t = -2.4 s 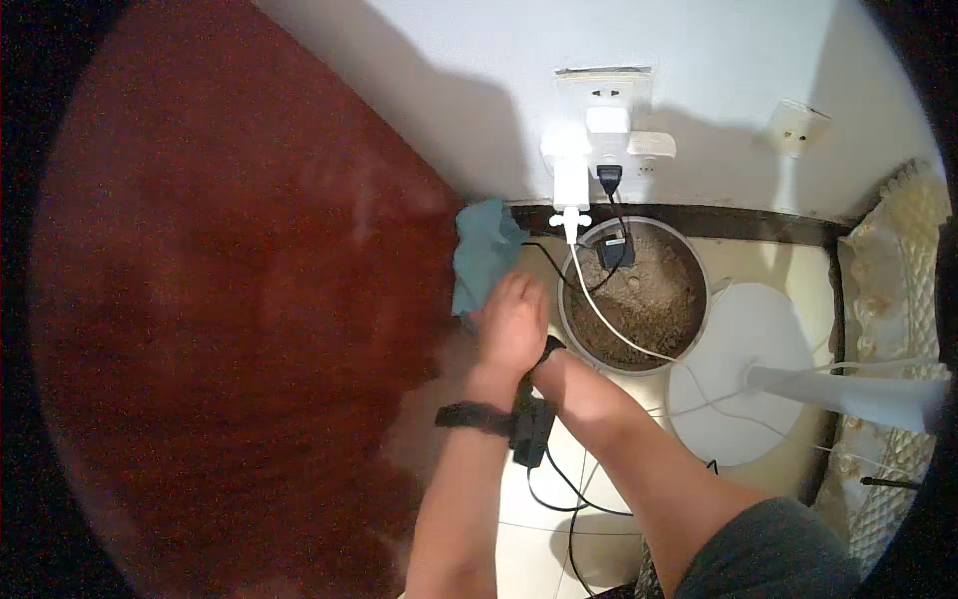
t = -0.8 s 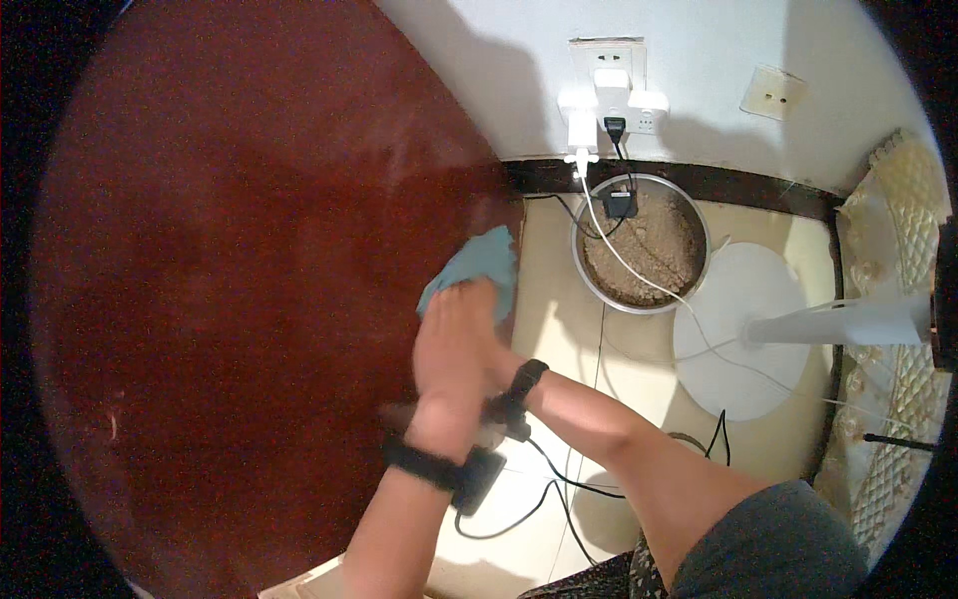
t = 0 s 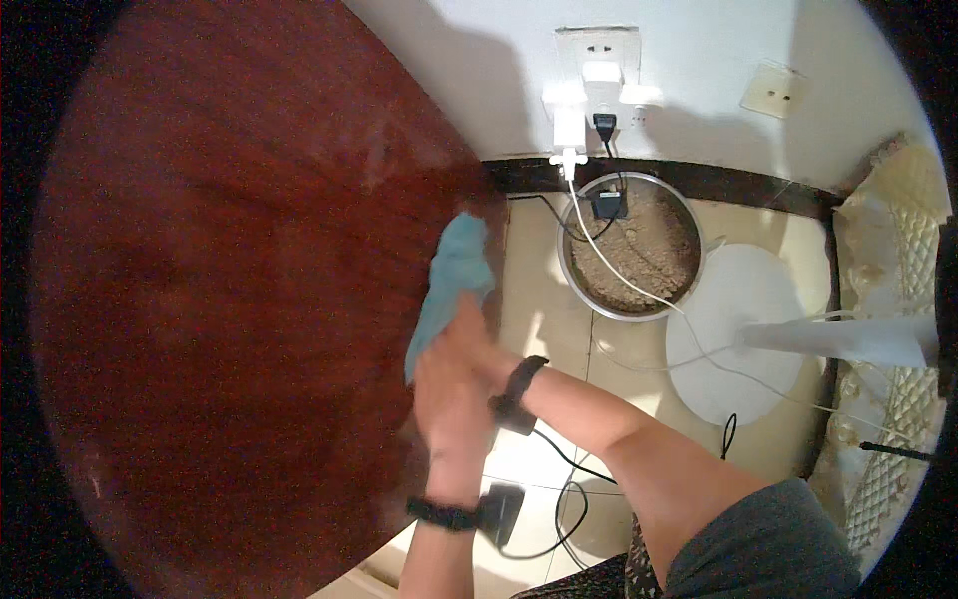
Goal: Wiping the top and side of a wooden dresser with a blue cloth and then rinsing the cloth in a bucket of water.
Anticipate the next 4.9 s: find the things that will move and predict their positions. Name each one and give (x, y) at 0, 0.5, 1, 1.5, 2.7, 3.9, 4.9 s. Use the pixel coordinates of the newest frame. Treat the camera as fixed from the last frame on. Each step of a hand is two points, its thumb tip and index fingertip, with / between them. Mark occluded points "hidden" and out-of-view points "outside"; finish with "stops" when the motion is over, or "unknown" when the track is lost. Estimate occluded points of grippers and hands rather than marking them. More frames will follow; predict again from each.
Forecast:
blue cleaning cloth: (454, 282) (478, 234) (486, 296) (439, 381) (451, 456) (502, 349) (390, 504)
left hand: (464, 375)/(444, 338) (479, 287)/(477, 254) (490, 340)/(496, 305) (447, 455)/(431, 414) (474, 482)/(442, 473) (518, 396)/(502, 378) (424, 509)/(408, 492)
right hand: (423, 322)/(424, 301) (458, 263)/(458, 261) (459, 340)/(457, 333) (418, 425)/(421, 396) (457, 474)/(450, 466) (496, 396)/(497, 389) (394, 513)/(393, 500)

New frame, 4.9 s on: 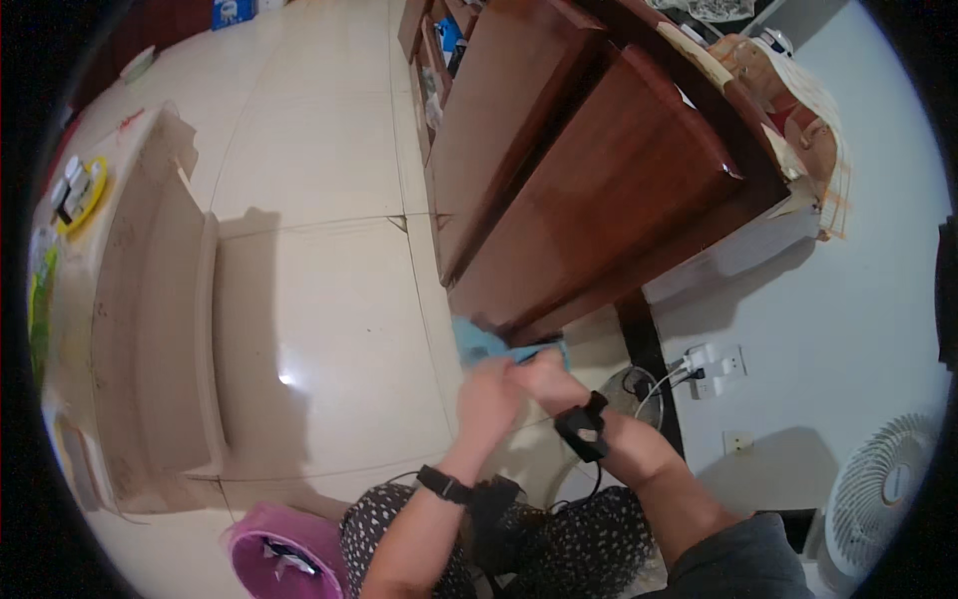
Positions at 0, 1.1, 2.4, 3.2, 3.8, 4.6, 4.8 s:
blue cleaning cloth: (494, 346) (497, 366) (485, 365) (562, 321) (698, 226) (595, 289) (561, 310)
left hand: (515, 379)/(516, 359) (463, 354)/(466, 340) (493, 356)/(505, 353) (590, 351)/(579, 324) (708, 288)/(718, 255) (613, 311)/(608, 304) (577, 327)/(573, 322)
right hand: (512, 358)/(506, 350) (507, 352)/(511, 336) (558, 389)/(547, 362) (639, 356)/(618, 338) (704, 300)/(725, 271) (621, 314)/(626, 299) (590, 332)/(588, 318)

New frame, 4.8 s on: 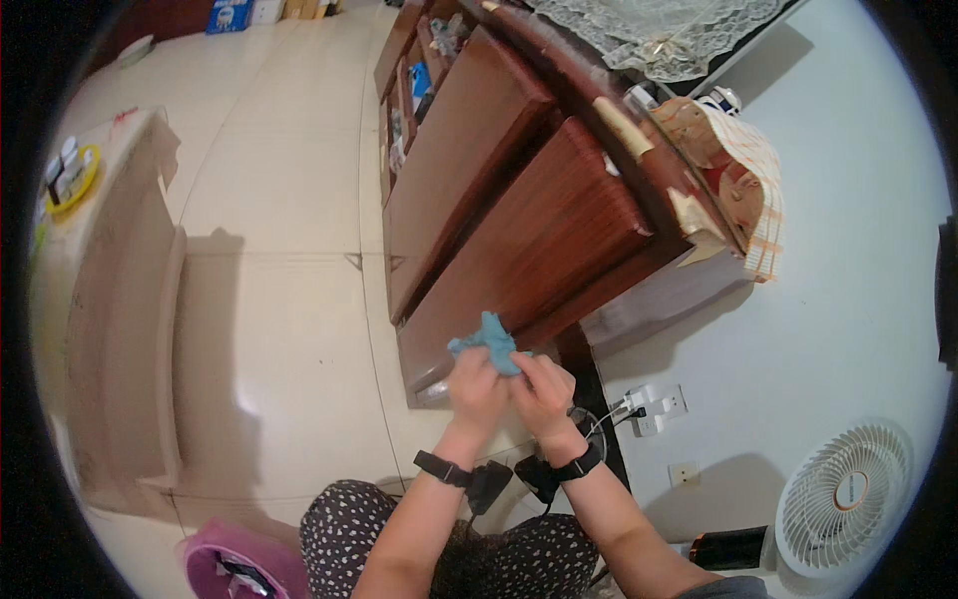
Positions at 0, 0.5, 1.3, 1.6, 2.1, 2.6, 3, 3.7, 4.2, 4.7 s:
blue cleaning cloth: (489, 344) (436, 376) (419, 391) (414, 396) (411, 357) (417, 348) (436, 328) (463, 291) (458, 283) (574, 228)
left hand: (505, 361)/(501, 356) (452, 389)/(448, 380) (438, 400)/(437, 401) (447, 398)/(444, 395) (416, 373)/(419, 366) (428, 357)/(430, 346) (461, 335)/(442, 310) (491, 337)/(465, 310) (496, 339)/(481, 317) (588, 330)/(569, 271)
right hand: (516, 366)/(514, 352) (461, 392)/(453, 376) (421, 405)/(422, 398) (427, 412)/(418, 408) (412, 419)/(402, 406) (422, 381)/(412, 369) (443, 358)/(431, 342) (451, 333)/(452, 309) (463, 336)/(466, 309) (568, 299)/(576, 256)

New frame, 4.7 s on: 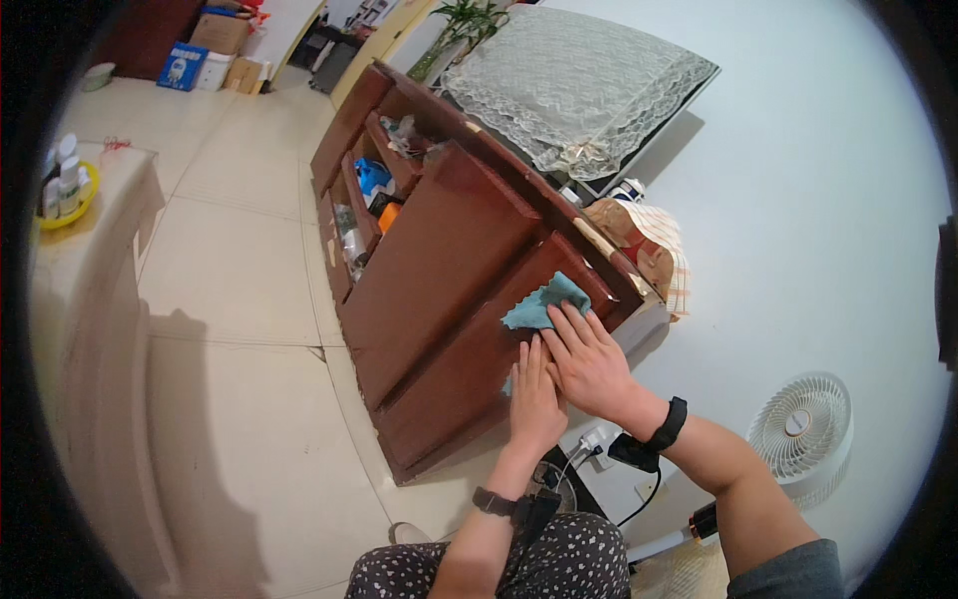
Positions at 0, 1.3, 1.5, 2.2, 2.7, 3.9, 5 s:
blue cleaning cloth: (545, 307) (499, 263) (462, 302) (394, 463) (361, 477) (506, 373) outside
left hand: (561, 382)/(542, 340) (510, 345)/(492, 323) (482, 378)/(465, 361) (399, 456)/(380, 443) (374, 480)/(353, 470) (508, 385)/(452, 387) outside
right hand: (552, 358)/(552, 326) (502, 316)/(501, 282) (466, 352)/(461, 319) (393, 454)/(387, 449) (369, 473)/(343, 460) (521, 335)/(455, 345) outside

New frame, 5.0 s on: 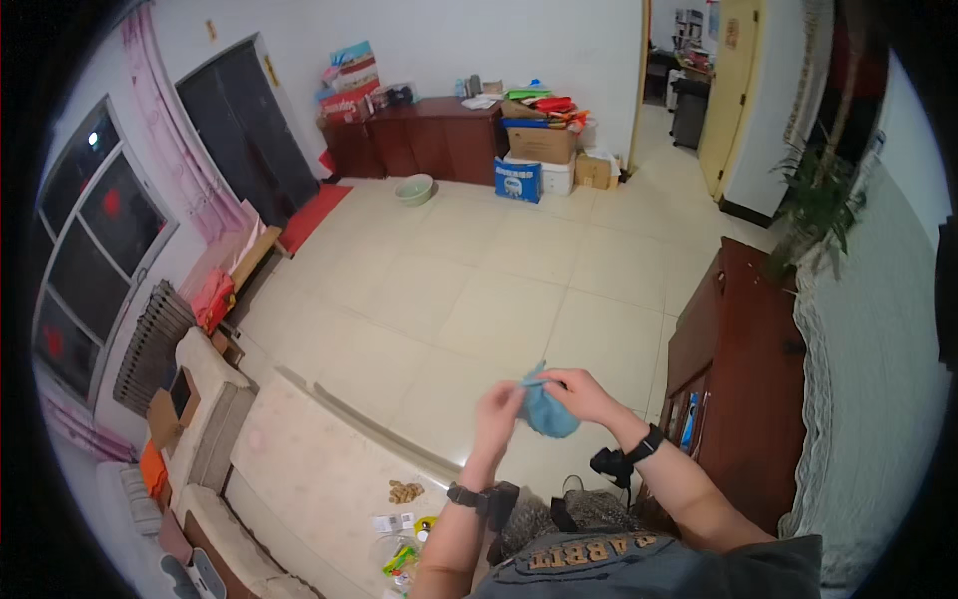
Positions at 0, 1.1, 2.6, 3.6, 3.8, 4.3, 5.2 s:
blue cleaning cloth: (548, 404) (453, 152) (420, 156) (431, 186) (424, 188) (397, 209) (386, 279)
round white plastic basin: (415, 189) (415, 189) (415, 189) (422, 199) (419, 202) (400, 226) (402, 290)
left hand: (521, 388)/(522, 389) (437, 164)/(432, 166) (405, 178)/(408, 185) (420, 217)/(423, 218) (421, 218)/(424, 221) (417, 239)/(418, 242) (433, 292)/(430, 296)
right hand: (547, 383)/(537, 375) (450, 144)/(450, 150) (419, 153)/(418, 156) (432, 183)/(429, 186) (424, 184)/(421, 187) (392, 207)/(390, 212) (379, 279)/(380, 284)

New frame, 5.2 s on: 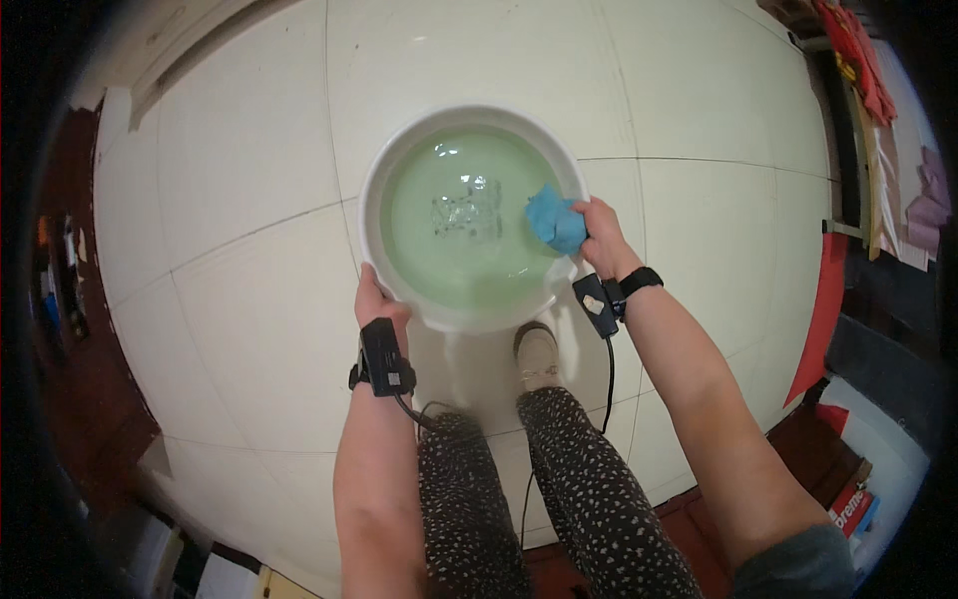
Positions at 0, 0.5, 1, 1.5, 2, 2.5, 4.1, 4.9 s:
blue cleaning cloth: (555, 220) (537, 213) (447, 235) (425, 198) (451, 209) (481, 200) (457, 225) (453, 227)
left hand: (369, 264)/(385, 253) (347, 266)/(340, 257) (406, 222)/(406, 211) (391, 217)/(399, 207) (431, 217)/(438, 211) (439, 212)/(447, 211) (450, 212)/(457, 197) (439, 220)/(451, 217)
right hand: (572, 205)/(565, 195) (554, 193)/(569, 177) (489, 192)/(482, 183) (425, 226)/(430, 207) (462, 188)/(461, 194) (500, 177)/(505, 179) (449, 203)/(459, 207) (468, 206)/(468, 195)

